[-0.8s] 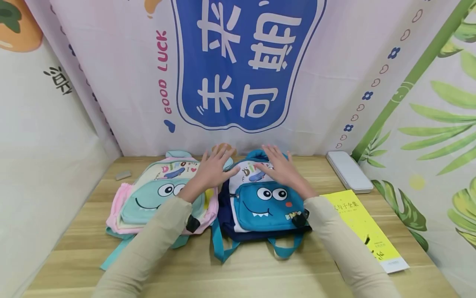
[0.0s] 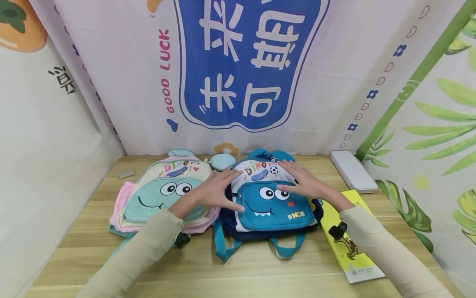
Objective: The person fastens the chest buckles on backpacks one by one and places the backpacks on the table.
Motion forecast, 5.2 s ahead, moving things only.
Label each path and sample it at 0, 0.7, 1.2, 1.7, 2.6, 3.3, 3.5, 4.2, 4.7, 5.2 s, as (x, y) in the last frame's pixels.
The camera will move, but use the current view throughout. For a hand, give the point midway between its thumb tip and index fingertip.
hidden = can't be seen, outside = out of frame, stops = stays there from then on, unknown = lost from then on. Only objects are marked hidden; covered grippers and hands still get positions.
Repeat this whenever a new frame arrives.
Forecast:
navy and teal dinosaur backpack: (269, 198) (270, 198) (270, 194) (269, 194) (269, 190) (269, 185) (269, 183) (278, 182) (278, 182) (267, 183)
left hand: (236, 188) (238, 202) (236, 198) (236, 196) (237, 198) (239, 202) (240, 203) (256, 203) (264, 201) (246, 186)
right hand: (272, 174) (296, 203) (299, 201) (297, 200) (304, 187) (295, 170) (290, 164) (281, 152) (261, 149) (243, 151)

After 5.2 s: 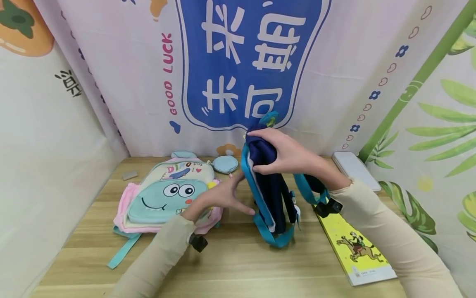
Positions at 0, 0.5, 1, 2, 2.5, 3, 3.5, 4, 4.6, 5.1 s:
navy and teal dinosaur backpack: (269, 184) (262, 181) (257, 179) (251, 177) (248, 178) (244, 179) (243, 184) (253, 189) (260, 192) (266, 193)
left hand: (248, 187) (234, 146) (238, 143) (229, 146) (224, 146) (218, 152) (214, 160) (217, 176) (221, 186) (225, 194)
right hand: (244, 152) (238, 150) (240, 147) (270, 177) (267, 196) (259, 201) (259, 205) (266, 212) (277, 212) (284, 210)

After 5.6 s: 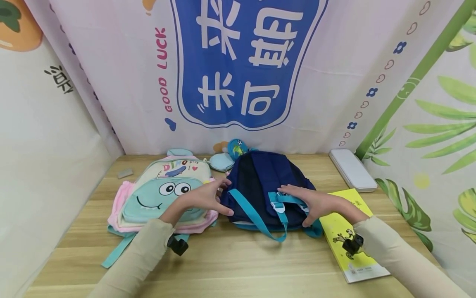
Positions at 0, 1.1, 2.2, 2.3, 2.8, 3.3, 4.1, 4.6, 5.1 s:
left hand: (226, 196) (227, 205) (262, 187) (266, 187) (276, 194) (273, 198) (266, 197) (263, 199) (263, 200)
right hand: (284, 207) (281, 209) (283, 205) (284, 205) (284, 206) (283, 206) (283, 206) (281, 204) (277, 200)

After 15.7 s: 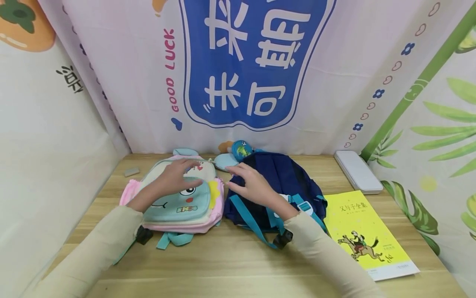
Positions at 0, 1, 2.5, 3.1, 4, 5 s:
left hand: (195, 173) (144, 196) (140, 199) (141, 199) (142, 201) (151, 201)
right hand: (220, 176) (207, 198) (210, 201) (209, 198) (207, 187) (208, 173)

